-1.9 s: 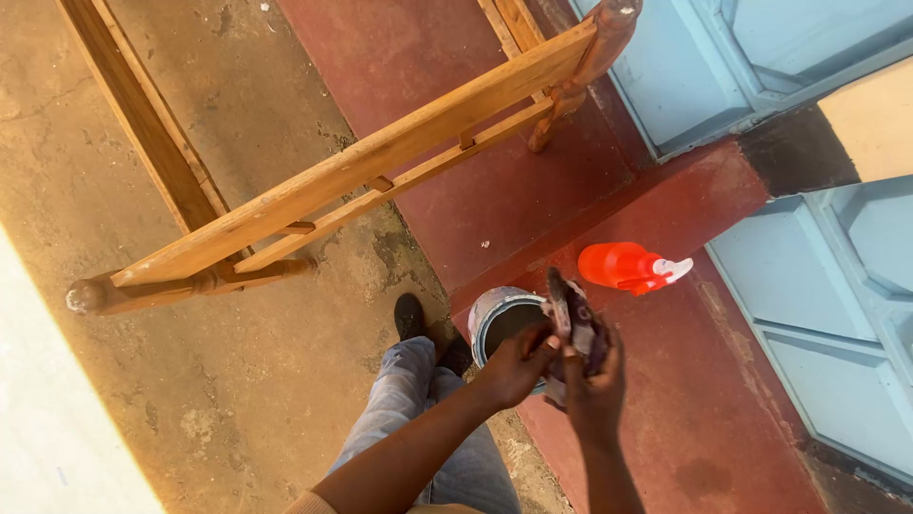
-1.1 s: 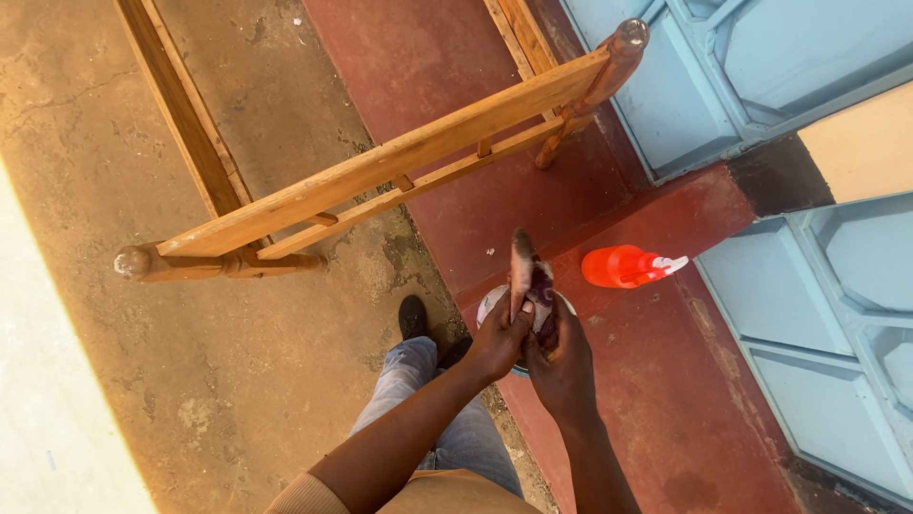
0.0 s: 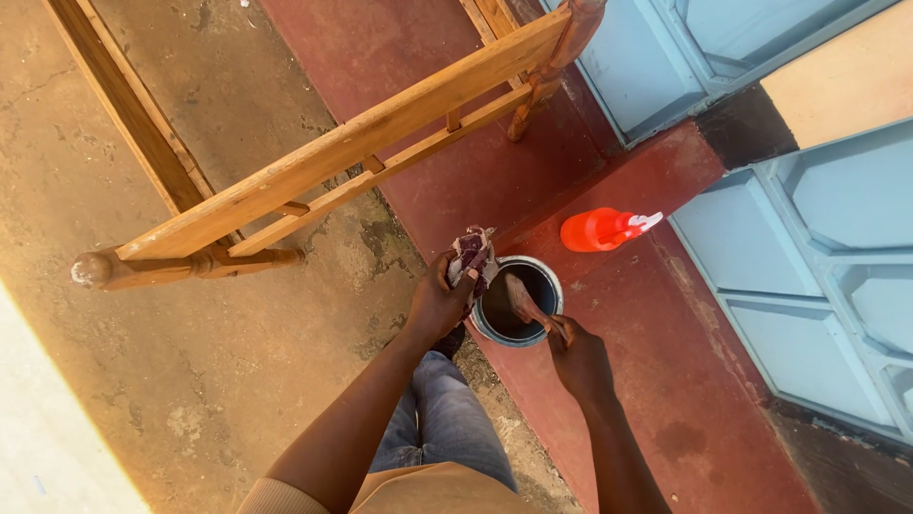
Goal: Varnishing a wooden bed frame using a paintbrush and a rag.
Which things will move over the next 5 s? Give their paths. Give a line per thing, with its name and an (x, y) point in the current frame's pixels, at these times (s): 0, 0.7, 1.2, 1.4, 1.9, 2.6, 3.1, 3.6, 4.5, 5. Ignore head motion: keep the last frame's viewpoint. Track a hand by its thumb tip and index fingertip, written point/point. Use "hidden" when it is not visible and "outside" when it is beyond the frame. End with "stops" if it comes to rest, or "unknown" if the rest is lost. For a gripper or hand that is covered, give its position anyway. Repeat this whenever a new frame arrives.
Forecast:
wide red-handled paintbrush: (524, 300) (510, 284) (518, 285) (517, 293) (526, 290) (476, 254) (233, 212) (220, 166) (189, 209) (164, 215)
purple and white rag: (472, 260) (445, 302) (478, 305) (479, 310) (481, 313) (386, 322) (209, 280) (129, 254) (112, 253) (59, 249)
left hand: (473, 271)/(460, 251) (440, 312)/(437, 295) (472, 316)/(467, 303) (475, 322)/(475, 307) (477, 324)/(472, 306) (375, 334)/(383, 319) (193, 291)/(213, 287) (113, 264)/(134, 256) (98, 265)/(119, 260) (40, 259)/(59, 251)
right hand: (549, 330)/(554, 318) (520, 285)/(527, 283) (523, 283)/(524, 279) (521, 289)/(517, 283) (538, 287)/(542, 280) (541, 275)/(515, 272) (272, 222)/(280, 217) (230, 181)/(241, 186) (207, 218)/(211, 210) (185, 226)/(188, 214)

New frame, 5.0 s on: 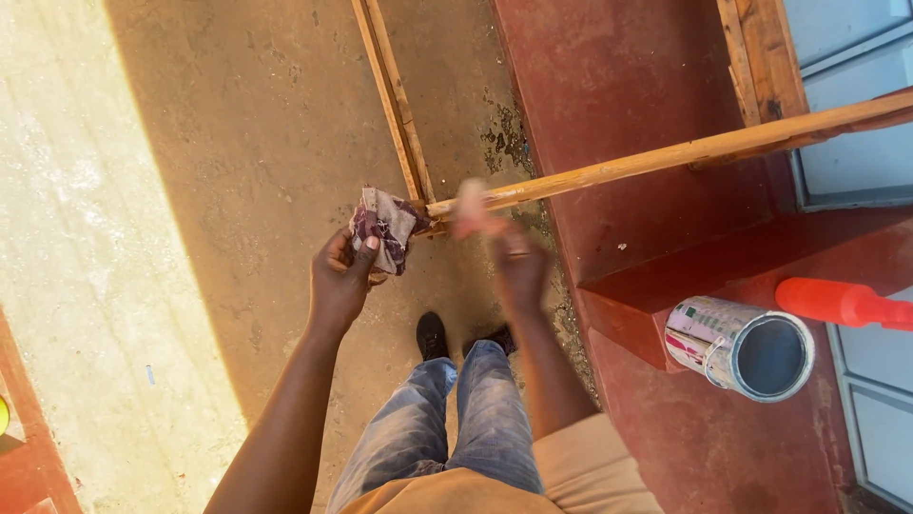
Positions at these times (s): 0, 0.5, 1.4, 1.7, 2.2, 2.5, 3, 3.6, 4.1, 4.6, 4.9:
wide red-handled paintbrush: (472, 213) (528, 197) (639, 192) (660, 199) (666, 224) (652, 226) (665, 222) (672, 174) (650, 173) (682, 185) (633, 203)
purple and white rag: (385, 228) (396, 227) (447, 197) (490, 178) (567, 168) (497, 186) (494, 175) (562, 174) (444, 192) (565, 170) (524, 168)
left hand: (376, 239)/(374, 225) (387, 238)/(387, 222) (458, 216)/(450, 196) (502, 190)/(507, 172) (564, 180)/(570, 171) (500, 196)/(495, 195) (508, 185)/(506, 186) (566, 188)/(567, 183) (458, 202)/(454, 200) (569, 183)/(572, 178) (524, 174)/(527, 165)
right hand: (495, 233)/(498, 220) (533, 217)/(542, 202) (701, 226)/(691, 217) (725, 233)/(712, 227) (730, 260)/(715, 254) (711, 265)/(701, 257) (720, 263)/(713, 252) (752, 210)/(731, 200) (733, 209)/(708, 204) (755, 244)/(728, 228) (692, 258)/(674, 242)

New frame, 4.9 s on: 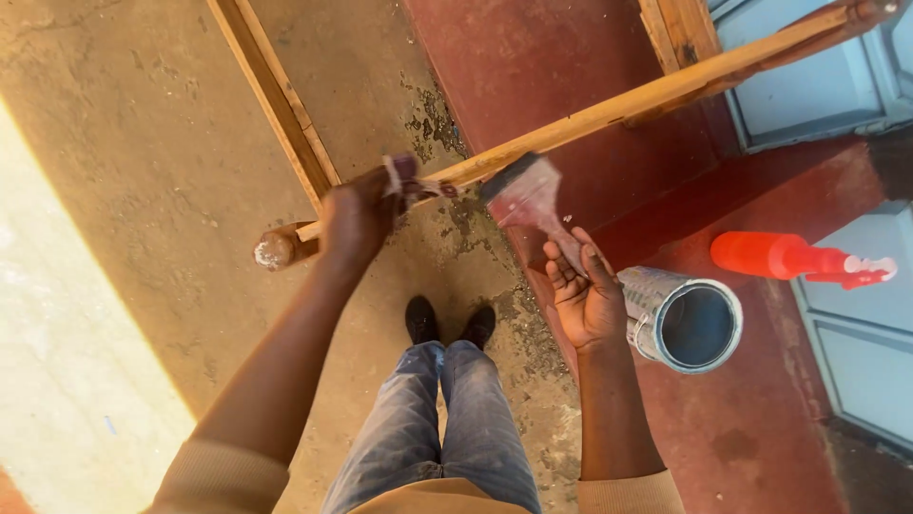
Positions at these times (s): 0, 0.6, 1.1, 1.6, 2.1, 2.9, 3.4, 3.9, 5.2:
wide red-handled paintbrush: (528, 198) (476, 175) (542, 148) (500, 171) (407, 213) (369, 227) (532, 169) (476, 193) (517, 174)
purple and white rag: (404, 181) (385, 172) (361, 173) (346, 183) (312, 220) (250, 286) (231, 273) (286, 247) (335, 227)
left hand: (404, 187)/(406, 177) (380, 187)/(369, 163) (361, 182)/(348, 164) (342, 200)/(329, 176) (309, 232)/(296, 209) (247, 292)/(233, 269) (230, 276)/(224, 253) (281, 255)/(277, 232) (335, 234)/(329, 218)
right hand: (590, 250)/(577, 232) (480, 239)/(486, 211) (525, 210)/(539, 182) (507, 229)/(518, 197) (434, 265)/(440, 228) (382, 272)/(386, 235) (518, 224)/(535, 202) (470, 252)/(484, 233) (531, 215)/(537, 196)

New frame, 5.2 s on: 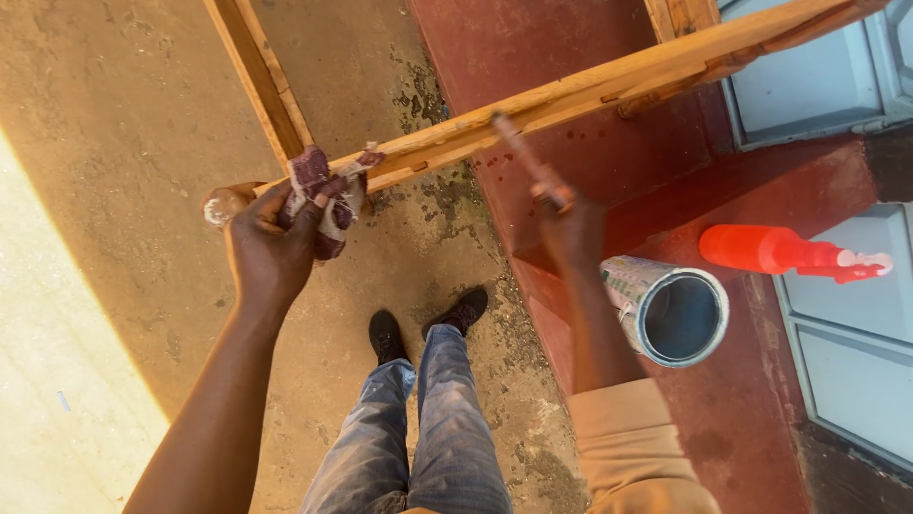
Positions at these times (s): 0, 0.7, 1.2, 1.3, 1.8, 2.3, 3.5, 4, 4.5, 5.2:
wide red-handled paintbrush: (524, 151) (523, 146) (511, 125) (444, 139) (499, 136) (493, 129) (579, 207) (588, 198) (606, 184) (635, 175)
purple and white rag: (328, 194) (366, 184) (339, 158) (332, 145) (300, 108) (291, 104) (402, 163) (441, 141) (468, 118) (554, 72)
left hand: (328, 200)/(322, 184) (365, 182)/(362, 171) (335, 155)/(330, 143) (328, 144)/(326, 136) (293, 105)/(297, 93) (287, 101)/(293, 91) (410, 181)/(421, 157) (447, 154)/(465, 130) (481, 128)/(496, 110) (564, 77)/(578, 59)
right hand: (537, 195)/(544, 176) (537, 178)/(548, 160) (522, 153)/(528, 144) (459, 171)/(465, 158) (499, 172)/(511, 163) (496, 171)/(510, 157) (593, 253)/(592, 247) (610, 252)/(597, 244) (625, 240)/(609, 235) (657, 230)/(638, 225)

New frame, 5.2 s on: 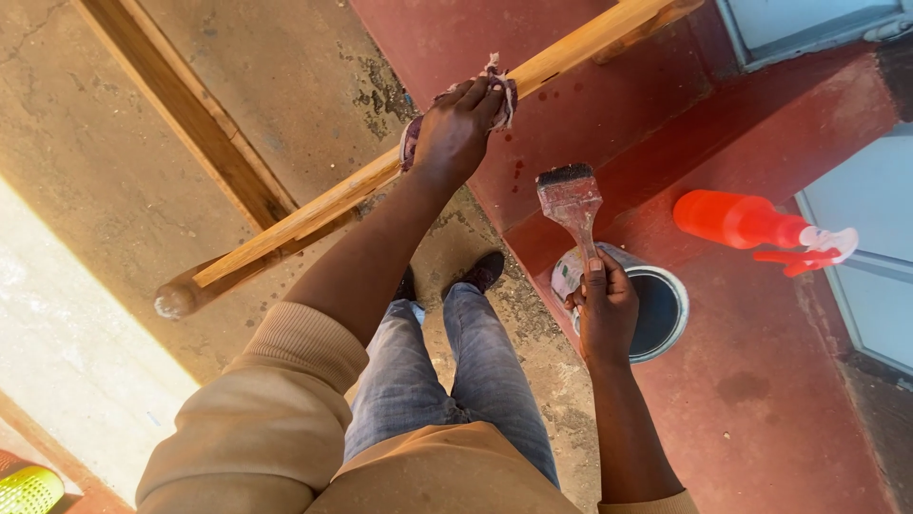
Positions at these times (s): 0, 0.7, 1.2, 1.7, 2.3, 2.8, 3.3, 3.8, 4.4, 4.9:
wide red-handled paintbrush: (572, 201) (569, 205) (514, 210) (437, 185) (431, 174) (437, 185) (402, 206) (392, 199) (421, 199) (449, 183)
purple and white rag: (474, 106) (482, 103) (362, 187) (282, 239) (238, 218) (236, 226) (241, 236) (262, 253) (289, 259) (309, 228)
left hand: (485, 108)/(496, 87) (482, 115)/(491, 99) (366, 203)/(366, 185) (284, 247)/(284, 234) (240, 237)/(225, 212) (240, 243)/(224, 218) (243, 254)/(230, 227) (265, 269)/(245, 245) (294, 270)/(274, 249) (308, 237)/(293, 222)
right hand: (595, 262)/(584, 250) (595, 268)/(586, 250) (533, 275)/(532, 254) (453, 238)/(463, 212) (442, 240)/(451, 204) (445, 250)/(453, 219) (419, 257)/(425, 230) (408, 247)/(411, 217) (427, 244)/(436, 216) (450, 222)/(455, 196)

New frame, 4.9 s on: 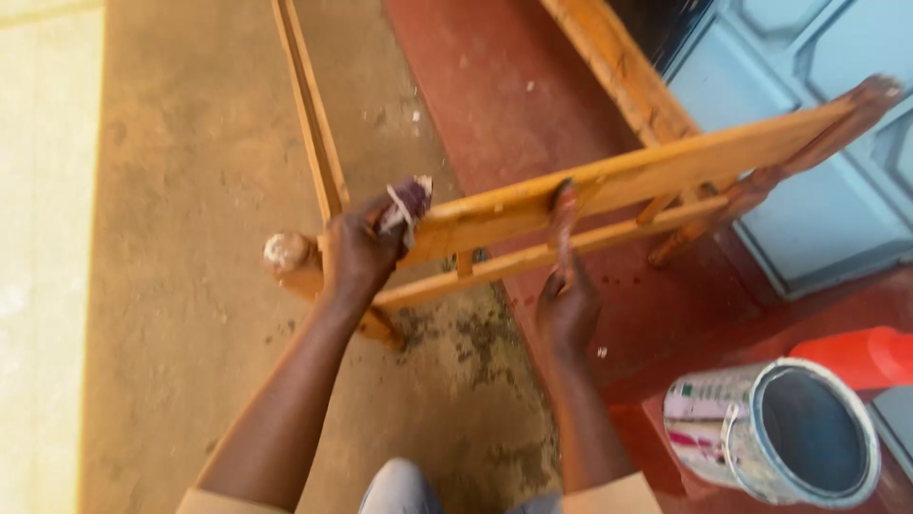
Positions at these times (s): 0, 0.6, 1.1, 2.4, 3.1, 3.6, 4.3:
wide red-handled paintbrush: (565, 217) (536, 190) (538, 165) (455, 196) (485, 179) (581, 198) (798, 202)
purple and white rag: (407, 207) (424, 184) (412, 186) (417, 199) (413, 192) (443, 185) (500, 182)
left hand: (399, 220)/(395, 192) (424, 199)/(418, 173) (411, 198)/(405, 171) (417, 208)/(414, 186) (417, 202)/(408, 185) (452, 180)/(460, 171) (543, 187)/(564, 173)
right hand: (554, 270)/(567, 237) (533, 243)/(544, 217) (538, 214)/(546, 186) (473, 239)/(469, 210) (498, 230)/(506, 204) (583, 249)/(595, 224) (834, 291)/(809, 264)

